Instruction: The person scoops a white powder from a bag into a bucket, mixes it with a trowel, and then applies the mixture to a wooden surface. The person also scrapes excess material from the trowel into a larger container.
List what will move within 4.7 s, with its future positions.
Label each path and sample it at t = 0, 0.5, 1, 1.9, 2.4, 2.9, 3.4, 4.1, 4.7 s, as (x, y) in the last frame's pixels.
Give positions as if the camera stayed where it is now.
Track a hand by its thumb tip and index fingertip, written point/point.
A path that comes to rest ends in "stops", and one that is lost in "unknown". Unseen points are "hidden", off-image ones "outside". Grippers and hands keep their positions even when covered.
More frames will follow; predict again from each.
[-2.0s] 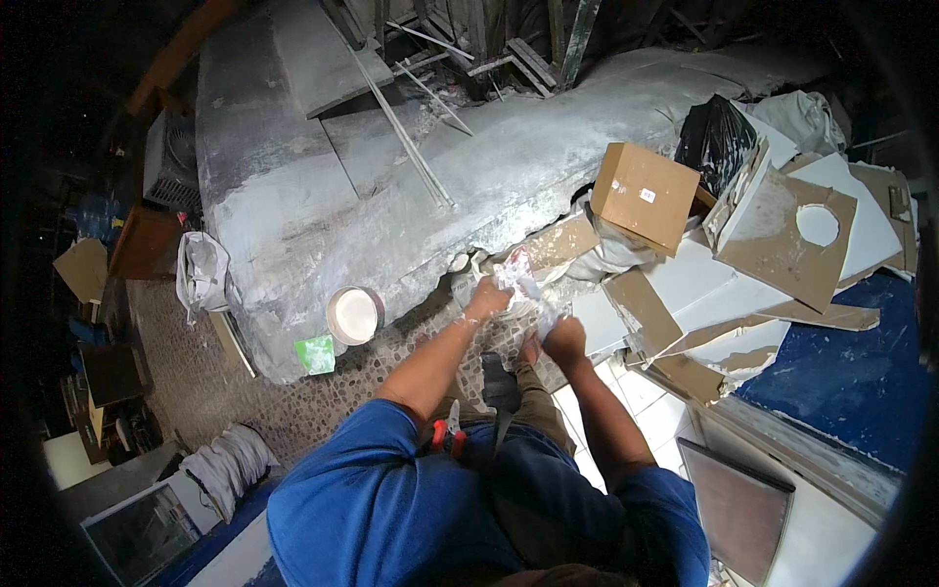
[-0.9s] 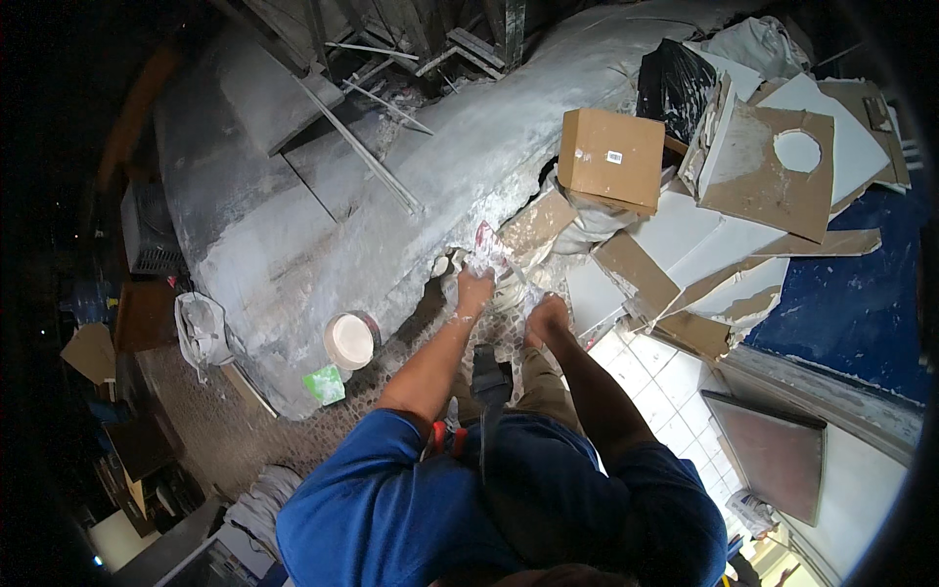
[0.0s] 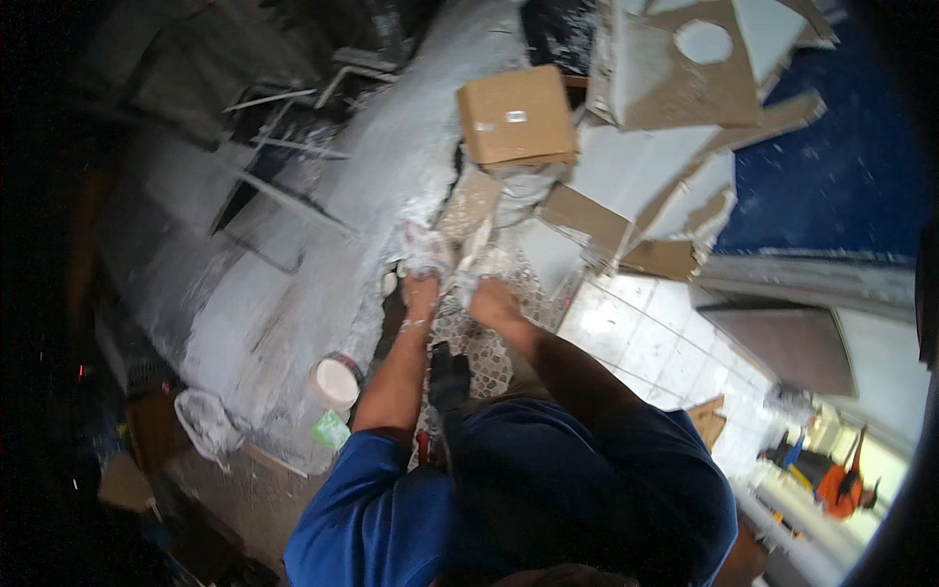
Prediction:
red plaster-covered flat scraper: (425, 248) (447, 256) (435, 250) (444, 241) (425, 261) (420, 255) (415, 250) (427, 250) (441, 258)
metal putty knives: (465, 285) (479, 274) (472, 264) (458, 240) hidden hidden hidden (473, 278) (475, 266)
left hand: (430, 269)/(426, 261) (443, 276)/(445, 267) (438, 267)/(437, 262) (433, 264)/(435, 249) (410, 278)/(415, 248) (416, 268)/(412, 263) (419, 262)/(429, 260) (438, 262)/(433, 255) (438, 269)/(429, 262)
right hand: (470, 297)/(474, 297) (479, 295)/(480, 293) (481, 284)/(480, 282) (449, 241)/(464, 256) (437, 246)/(441, 245) (447, 252)/(452, 253) (453, 259)/(462, 260) (481, 288)/(487, 290) (485, 278)/(486, 280)

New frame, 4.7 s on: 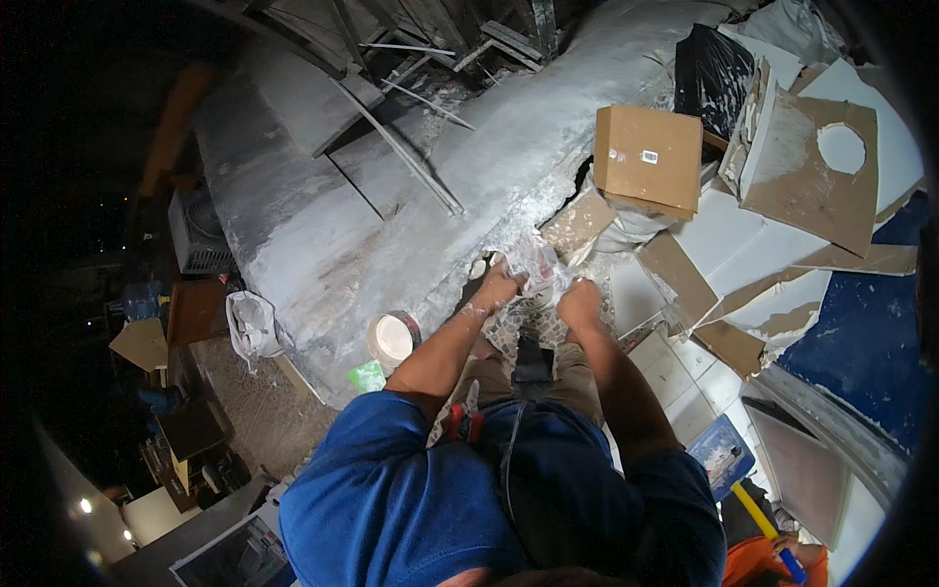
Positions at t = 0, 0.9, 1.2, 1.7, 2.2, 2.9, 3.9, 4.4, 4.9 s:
red plaster-covered flat scraper: (530, 261) (536, 276) (519, 275) (506, 268) (497, 277) (508, 276) (507, 274) (486, 265) (496, 256)
metal putty knives: (559, 280) (563, 304) (541, 309) (529, 307) (538, 290) (519, 305) (553, 293) (558, 316) (544, 313)
left hand: (523, 272)/(517, 261) (526, 298)/(538, 275) (508, 296)/(519, 276) (499, 286)/(504, 268) (488, 291)/(493, 275) (501, 284)/(502, 262) (499, 286)/(500, 274) (466, 277)/(480, 259) (490, 275)/(487, 248)
right hand: (565, 295)/(565, 298) (559, 322)/(565, 323) (538, 324)/(544, 325) (529, 322)/(536, 323) (531, 311)/(537, 314) (512, 322)/(520, 321) (548, 311)/(552, 319) (546, 316)/(554, 307) (536, 326)/(541, 314)

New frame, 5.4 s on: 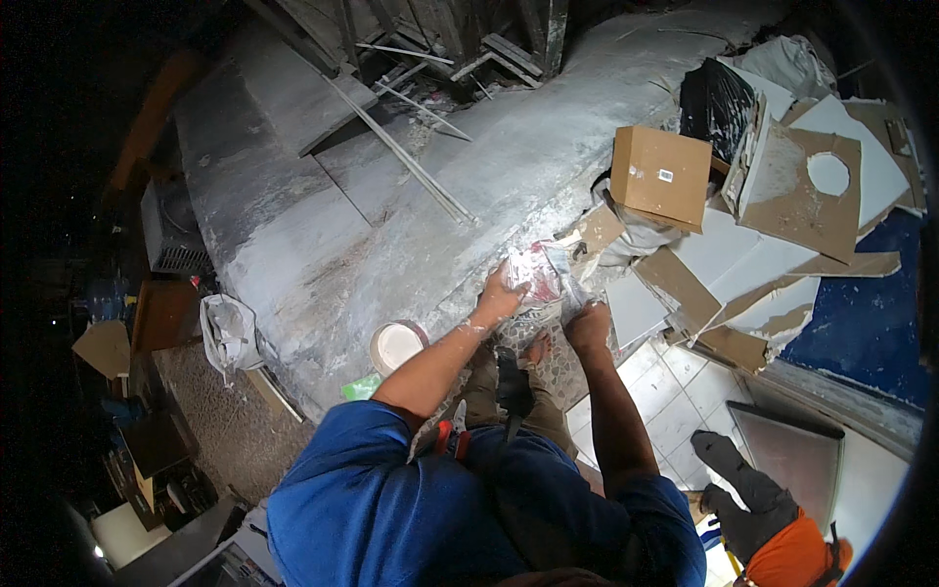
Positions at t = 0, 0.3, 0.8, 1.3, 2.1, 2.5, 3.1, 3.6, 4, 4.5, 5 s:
red plaster-covered flat scraper: (533, 274) (547, 278) (557, 265) (570, 258) (560, 251) (561, 246) (554, 259) (555, 259) (573, 277) (544, 240) (560, 250)
metal putty knives: (569, 291) (600, 283) (582, 286) (602, 282) (574, 295) (600, 284) (591, 276) (627, 312) (620, 298) (628, 265) (598, 296)
left hand: (532, 280)/(522, 255) (538, 287)/(528, 265) (554, 281)/(547, 261) (560, 267)/(551, 249) (556, 256)/(551, 236) (552, 252)/(545, 237) (544, 255)/(541, 244) (528, 276)/(548, 266) (541, 294)/(564, 288) (540, 251)/(536, 244) (559, 263)/(556, 257)
right hand: (573, 317)/(579, 318) (600, 298)/(603, 302) (580, 278)/(576, 289) (603, 282)/(596, 291) (573, 310)/(576, 299) (593, 313)/(596, 300) (594, 303)/(599, 292) (632, 322)/(631, 312) (623, 309)/(628, 309) (632, 282)/(621, 279) (598, 305)/(596, 292)

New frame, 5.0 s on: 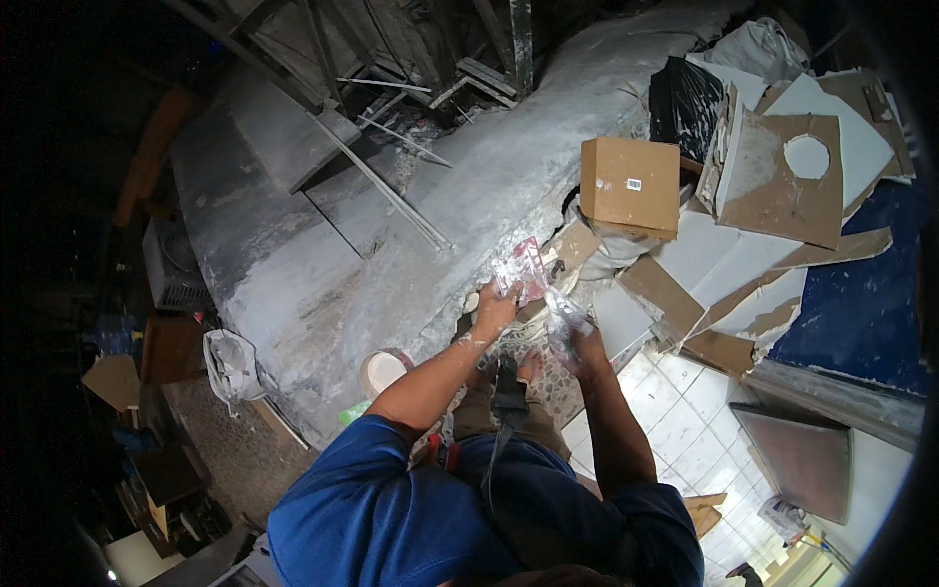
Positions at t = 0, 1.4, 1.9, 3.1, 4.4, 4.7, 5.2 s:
red plaster-covered flat scraper: (519, 271) (459, 328) (376, 401) (351, 416) stops
metal putty knives: (563, 313) (584, 296) (504, 330) (462, 331) (484, 333) (476, 355) (489, 310)
small red and green bucket: (386, 373) (386, 373) (386, 373) (388, 375) (420, 324) stops
left hand: (523, 283)/(521, 277) (461, 339)/(460, 342) (369, 411)/(375, 410) (385, 376)/(379, 368) (421, 332)/(405, 310) (425, 328)/(408, 311) (429, 338)/(409, 317)
right hand: (564, 321)/(562, 309) (579, 317)/(589, 316) (508, 346)/(511, 342) (470, 366)/(467, 354) (480, 353)/(486, 348) (474, 371)/(480, 368) (484, 329)/(490, 331)

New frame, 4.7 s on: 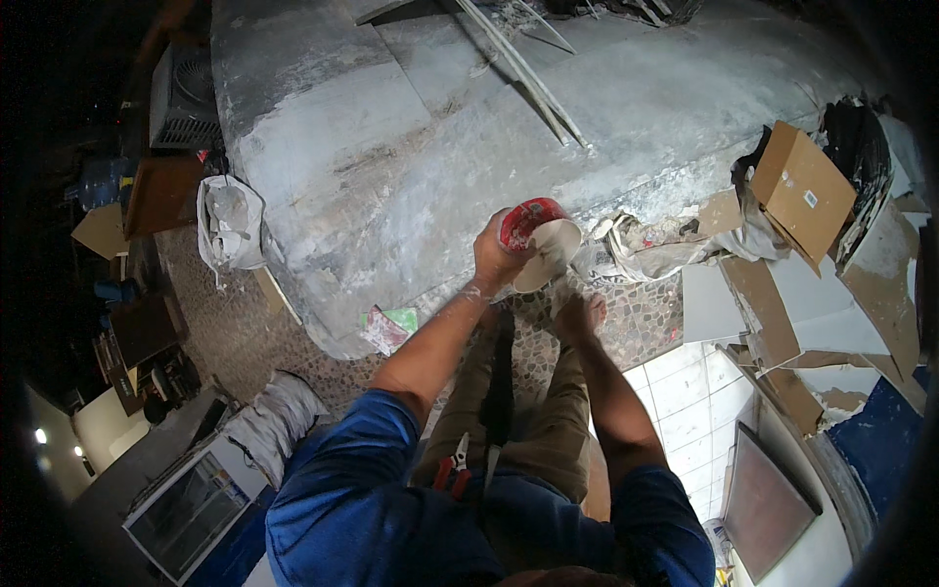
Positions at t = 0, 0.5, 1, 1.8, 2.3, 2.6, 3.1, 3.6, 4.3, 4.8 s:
metal putty knives: (563, 289) (609, 246) (537, 308) (575, 265) (595, 259) (552, 312) (553, 307) (564, 291) (584, 281) (649, 260)
small red and green bucket: (538, 244) (543, 237) (530, 246) (520, 268) (527, 265) (538, 267) (542, 253) (530, 260) (539, 231) (551, 226)
left hand: (535, 246)/(517, 212) (532, 258)/(511, 220) (524, 269)/(498, 242) (540, 257)/(535, 224) (544, 260)/(543, 222) (547, 257)/(542, 216) (537, 261)/(517, 201) (521, 283)/(507, 239) (519, 256)/(500, 229) (531, 250)/(515, 222)
right hand: (556, 308)/(561, 306) (596, 267)/(598, 270) (541, 319)/(542, 304) (574, 288)/(578, 282) (584, 291)/(588, 288) (535, 324)/(542, 311) (548, 321)/(552, 303) (562, 310)/(566, 304) (581, 317)/(592, 295) (628, 280)/(635, 277)

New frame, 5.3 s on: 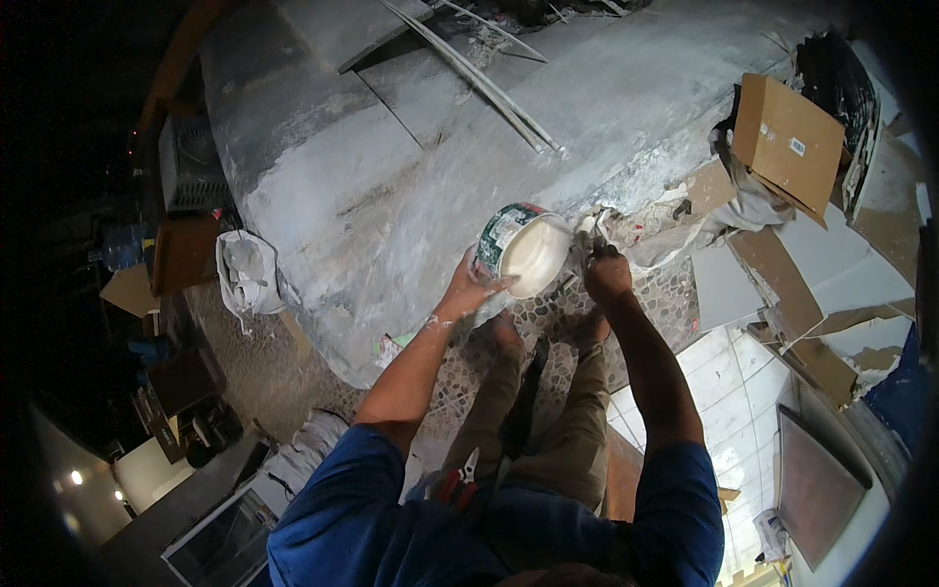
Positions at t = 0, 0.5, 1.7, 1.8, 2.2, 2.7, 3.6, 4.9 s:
metal putty knives: (593, 245) (598, 263) (557, 310) (537, 307) (552, 302) (536, 316) (588, 251) (579, 256)
right hand: (583, 272)/(588, 261) (593, 292)/(600, 288) (555, 321)/(559, 305) (544, 318)/(546, 297) (566, 312)/(571, 303) (532, 326)/(528, 316) (581, 272)/(589, 263) (574, 279)/(581, 268)

